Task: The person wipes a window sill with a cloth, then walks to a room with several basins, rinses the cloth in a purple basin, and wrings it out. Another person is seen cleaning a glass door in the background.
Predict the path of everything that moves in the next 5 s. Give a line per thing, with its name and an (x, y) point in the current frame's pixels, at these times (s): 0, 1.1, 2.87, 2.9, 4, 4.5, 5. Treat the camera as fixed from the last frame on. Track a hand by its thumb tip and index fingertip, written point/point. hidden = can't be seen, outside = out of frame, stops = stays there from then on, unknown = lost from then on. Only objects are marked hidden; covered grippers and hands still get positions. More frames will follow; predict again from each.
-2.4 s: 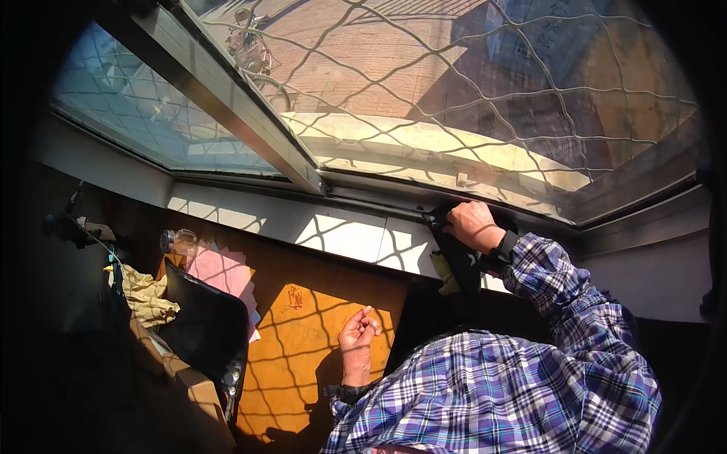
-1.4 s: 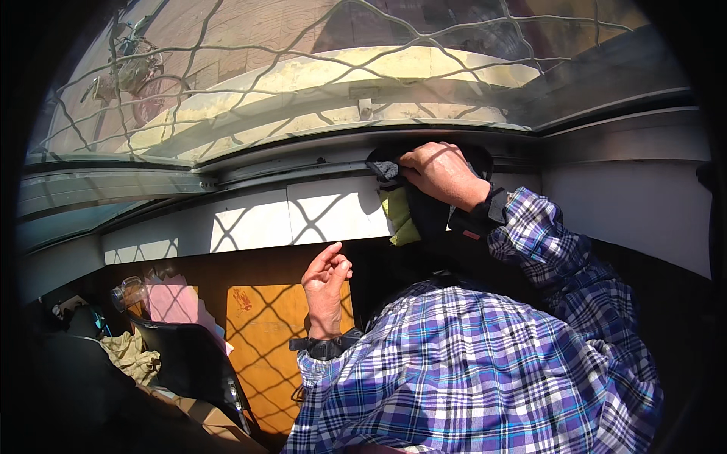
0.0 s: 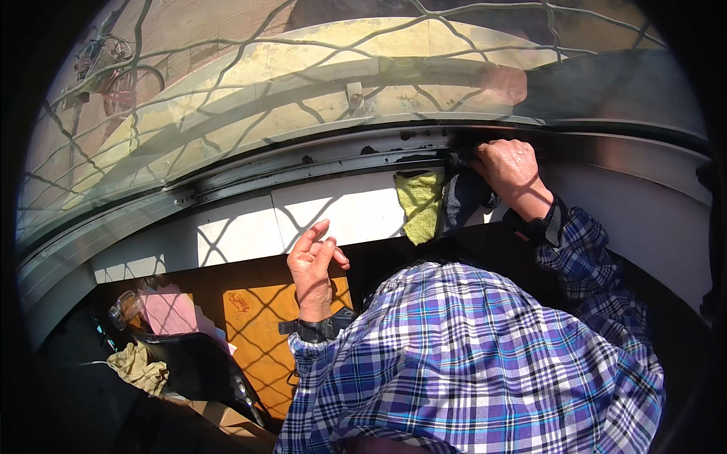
dark gray and green cloth: (448, 200) (448, 193) (275, 194) (276, 194) (370, 185) (407, 182) (397, 188)
left hand: (333, 237)/(328, 221) (329, 241)/(325, 224) (280, 339)/(273, 329) (280, 341)/(273, 330) (289, 310)/(282, 295) (308, 294)/(302, 279) (331, 276)/(324, 258)
right hand: (473, 166)/(485, 161) (464, 161)/(475, 156) (229, 178)/(223, 166) (231, 177)/(224, 166) (396, 142)/(405, 141) (442, 144)/(443, 143) (400, 151)/(406, 148)

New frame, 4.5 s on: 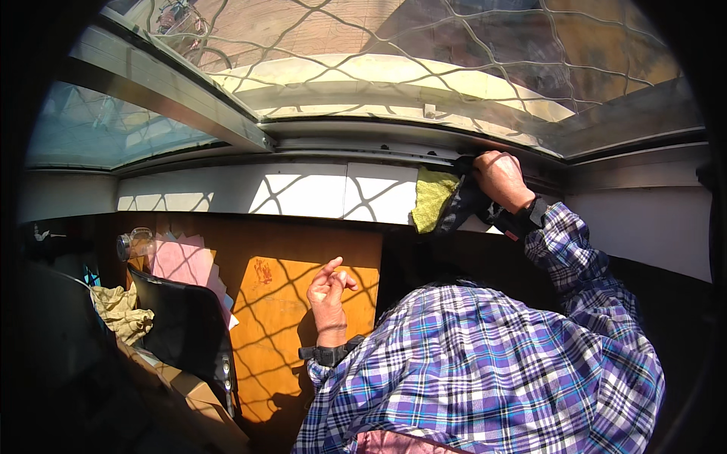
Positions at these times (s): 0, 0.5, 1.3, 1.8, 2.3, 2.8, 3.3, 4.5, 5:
dark gray and green cloth: (450, 199) (443, 199) (456, 203) (454, 201) (458, 202) (477, 206) (511, 208) (509, 214) (462, 204)
left hand: (343, 271)/(341, 258) (373, 255)/(368, 241) (362, 254)/(358, 239) (366, 246)/(363, 231) (376, 243)/(372, 229) (382, 242)/(380, 227) (474, 256)/(472, 219) (484, 239)/(488, 222) (433, 213)/(428, 188)
right hand: (484, 171)/(484, 171) (451, 168)/(455, 168) (475, 179)/(478, 171) (467, 175)/(469, 175) (464, 178)/(462, 172) (515, 184)/(512, 181) (514, 236)/(517, 209) (517, 223)/(521, 197) (467, 194)/(465, 170)

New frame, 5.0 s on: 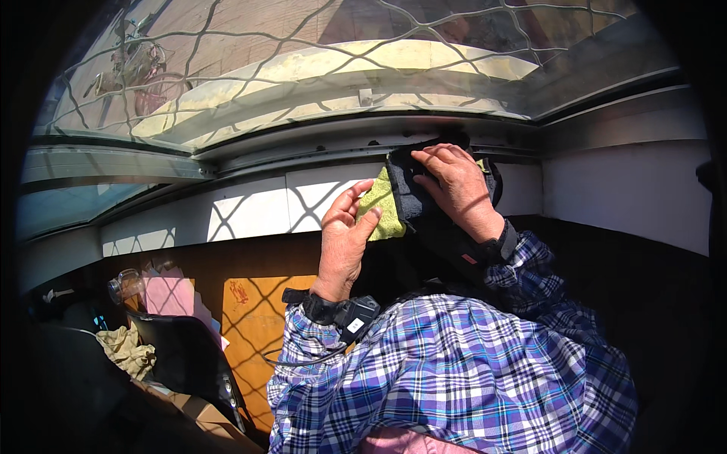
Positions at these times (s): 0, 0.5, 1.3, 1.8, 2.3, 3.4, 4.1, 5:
dark gray and green cloth: (416, 193) (405, 182) (389, 191) (411, 187) (405, 186) (420, 186) (400, 194) (421, 181)
left hand: (382, 211)/(374, 183) (373, 200)/(364, 165) (340, 205)/(322, 180) (340, 202)/(323, 180) (336, 204)/(321, 185) (329, 206)/(316, 190) (325, 205)/(313, 188) (314, 206)/(302, 190)
right hand: (422, 180)/(414, 154) (425, 136)/(421, 131) (394, 169)/(374, 151) (434, 152)/(434, 148) (418, 157)/(404, 147) (445, 154)/(446, 152) (405, 165)/(399, 150) (376, 174)/(359, 150)

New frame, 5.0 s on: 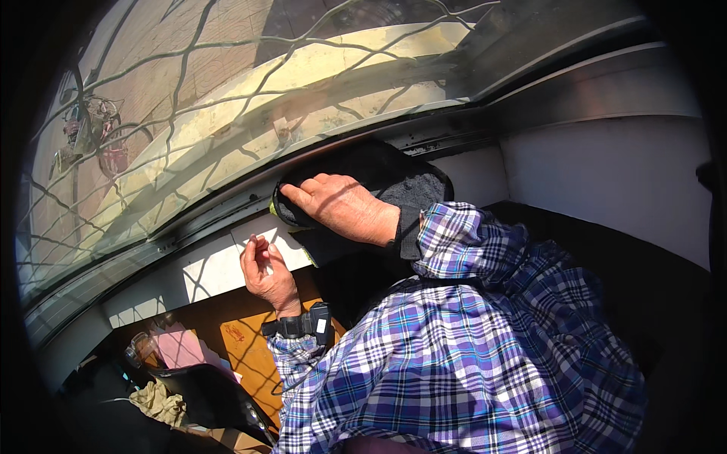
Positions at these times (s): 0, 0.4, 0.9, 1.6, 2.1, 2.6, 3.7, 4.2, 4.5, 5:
dark gray and green cloth: (361, 199) (357, 206) (368, 207) (358, 205) (361, 204) (356, 207) (392, 199) (398, 219) (497, 220) (476, 171)
right hand: (313, 205)/(289, 187) (356, 186)/(347, 178) (362, 188)/(344, 173) (366, 185)/(347, 174) (372, 178)/(368, 172) (365, 182)/(357, 174) (396, 247)/(391, 223) (410, 241)/(418, 232) (512, 210)/(526, 170) (488, 142)/(482, 131)

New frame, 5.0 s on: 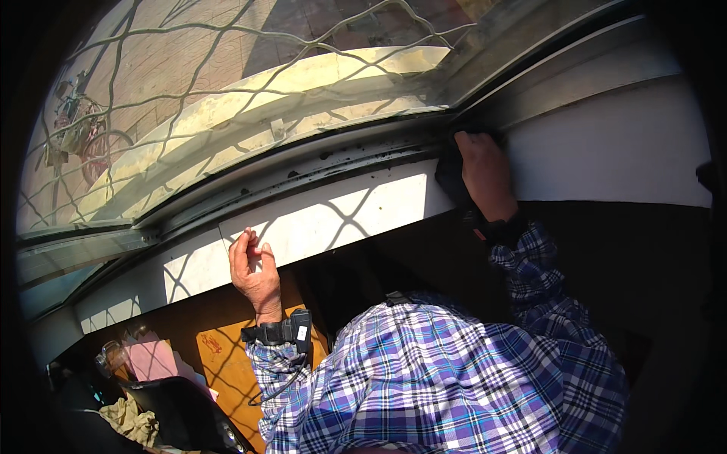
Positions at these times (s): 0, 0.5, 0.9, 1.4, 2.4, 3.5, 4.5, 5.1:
dark gray and green cloth: (457, 176) (456, 185) (353, 219) (317, 196) (316, 205) (439, 208) (379, 217) (358, 222)
left hand: (265, 247)/(248, 229) (270, 246)/(254, 231) (273, 245)/(258, 231) (277, 242)/(254, 218) (264, 227)/(243, 205) (384, 291)/(405, 264) (360, 264)/(366, 235) (333, 269)/(335, 243)
right hand: (466, 149)/(461, 139) (445, 147)/(438, 136) (330, 189)/(312, 177) (346, 154)/(326, 142) (366, 168)/(360, 156) (497, 168)/(513, 149) (352, 186)/(340, 162) (332, 192)/(332, 173)

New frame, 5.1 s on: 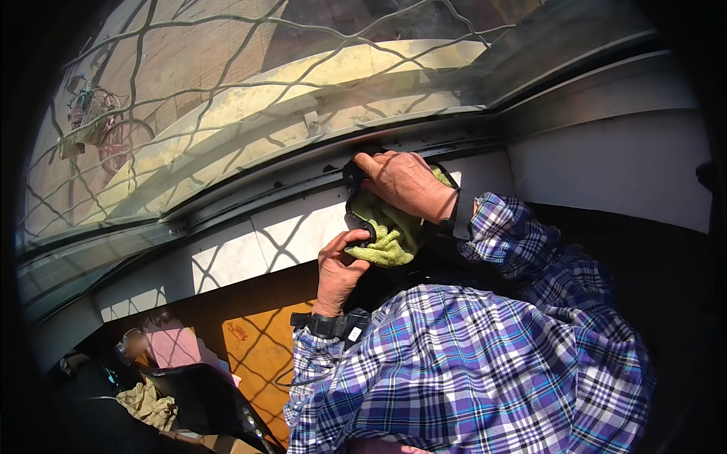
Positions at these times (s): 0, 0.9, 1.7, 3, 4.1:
dark gray and green cloth: (392, 216) (382, 222) (390, 216) (472, 195) (420, 200)
left hand: (366, 261)/(368, 236) (372, 258)/(372, 234) (367, 262)/(368, 237) (447, 227)/(459, 207) (387, 248)/(392, 232)
right hand: (366, 185)/(367, 166) (354, 193)/(336, 179) (390, 176)/(375, 158) (492, 151)/(491, 145) (431, 160)/(429, 136)

